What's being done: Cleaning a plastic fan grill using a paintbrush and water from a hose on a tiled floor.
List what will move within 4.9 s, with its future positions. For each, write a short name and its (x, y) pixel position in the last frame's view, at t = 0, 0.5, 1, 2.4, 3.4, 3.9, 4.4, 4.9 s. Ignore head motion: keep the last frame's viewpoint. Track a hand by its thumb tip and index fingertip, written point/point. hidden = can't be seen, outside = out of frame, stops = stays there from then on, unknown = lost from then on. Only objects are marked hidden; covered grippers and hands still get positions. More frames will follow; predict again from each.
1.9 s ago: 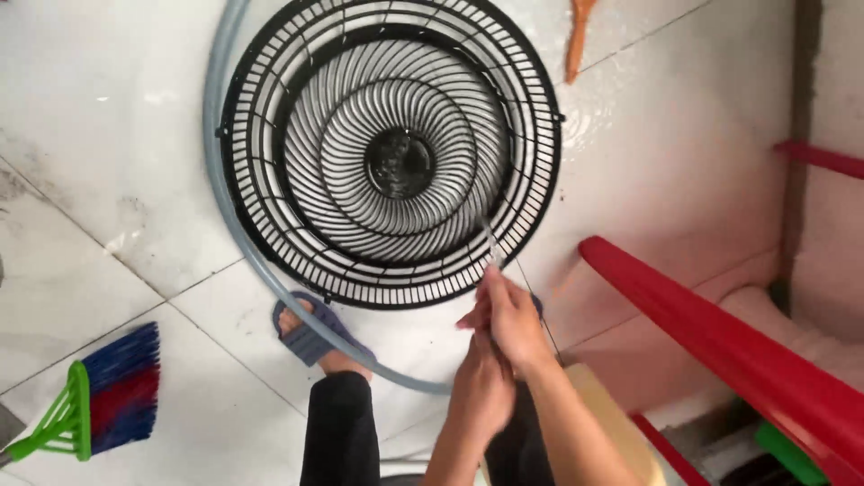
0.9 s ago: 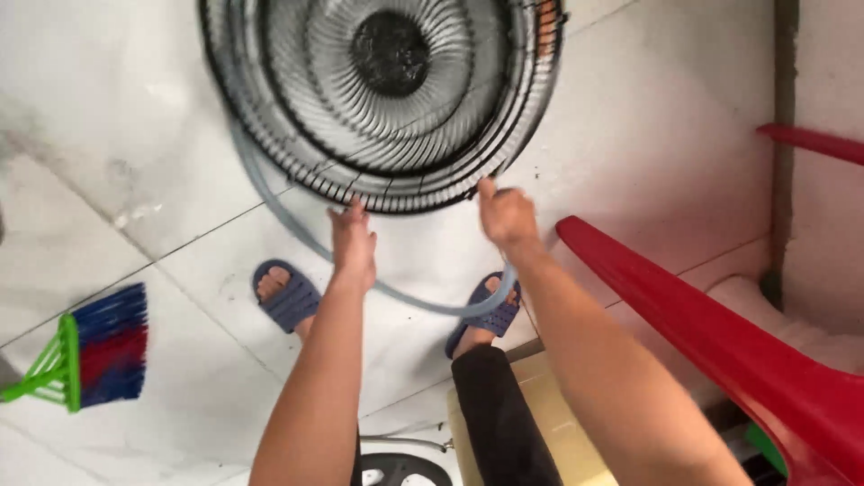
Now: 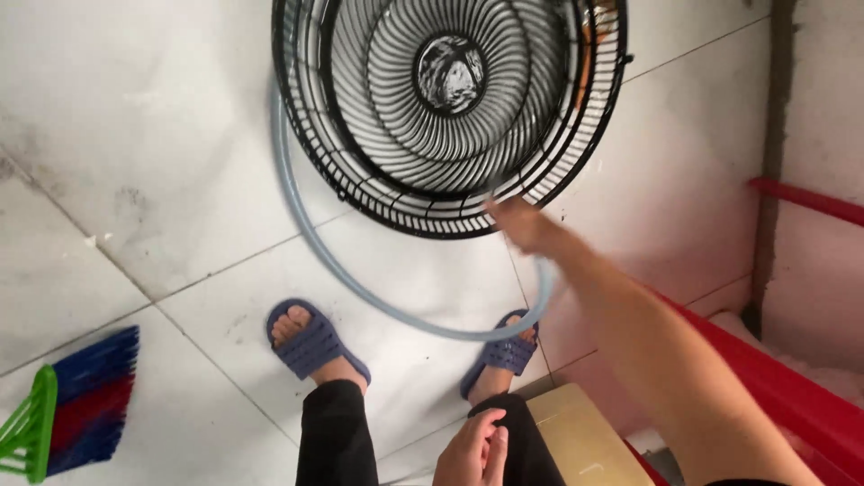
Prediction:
grey-blue water hose: (354, 285) (353, 278) (356, 278) (353, 278) (385, 261) (387, 261) (252, 250) (202, 214)
left hand: (503, 429)/(505, 415) (484, 410)/(487, 400) (485, 408)/(488, 397) (482, 410)/(486, 406) (481, 405)/(485, 401) (478, 402)/(482, 397) (484, 405)/(487, 401) (481, 414)/(485, 407)
right hand: (490, 198)/(510, 226) (495, 178)/(506, 205) (500, 190)/(516, 217) (460, 216)/(482, 235) (525, 161)/(554, 184) (491, 105)/(522, 137) (506, 121)/(517, 151) (451, 68)/(464, 100)

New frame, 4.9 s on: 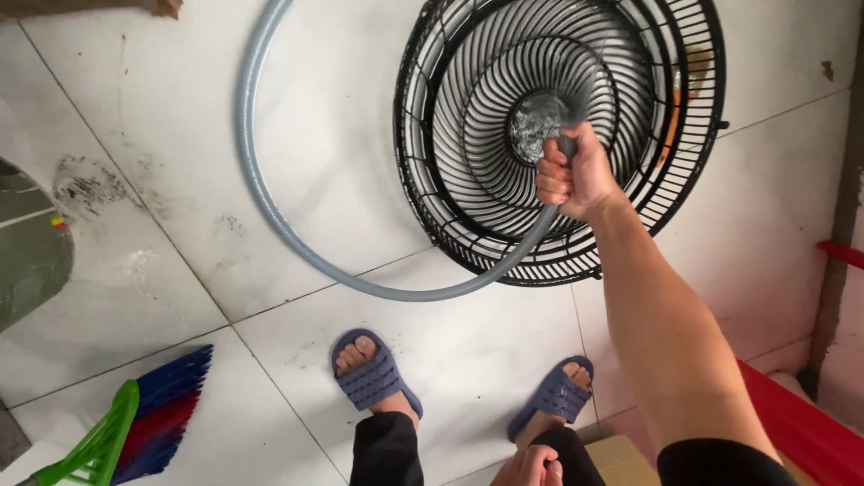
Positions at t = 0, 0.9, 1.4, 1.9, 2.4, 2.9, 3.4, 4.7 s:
grey-blue water hose: (305, 252) (327, 260) (321, 271) (314, 278) (272, 298) (286, 320) (288, 319) (287, 301)
left hand: (550, 468)/(554, 462) (554, 458)/(551, 454) (554, 460)/(552, 452) (555, 463)/(556, 455) (557, 480)/(553, 476) outside/(546, 485) outside outside/(556, 482)
right hand: (559, 130)/(568, 161) (525, 143)/(541, 160) (492, 148)/(512, 168) (462, 177)/(483, 195) (441, 198)/(455, 225) (458, 225)/(471, 242) (453, 213)/(468, 231) (478, 238)/(490, 257)

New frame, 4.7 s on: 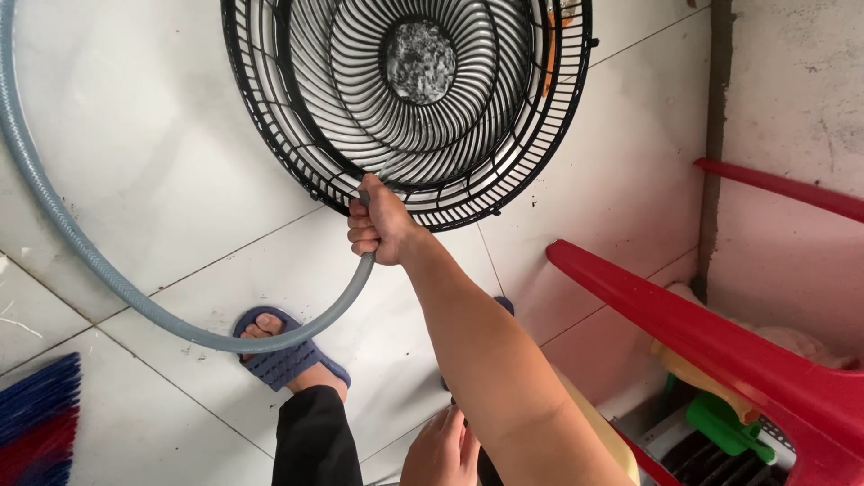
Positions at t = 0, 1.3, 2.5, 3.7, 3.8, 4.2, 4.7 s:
grey-blue water hose: (121, 288) (202, 268) (263, 283) (292, 288) (291, 293) (273, 299) (258, 243)
left hand: (474, 426)/(472, 422) (473, 426)/(473, 430) (481, 427)/(481, 431) (495, 424)/(492, 428) (495, 425)/(494, 427) (501, 425)/(497, 429) (511, 423)/(507, 425)
right hand: (359, 190)/(373, 208) (383, 198)/(388, 223) (464, 230)/(455, 225) (485, 160)/(510, 176) (474, 158)/(498, 174) (393, 177)/(413, 209) (394, 189)/(401, 183)

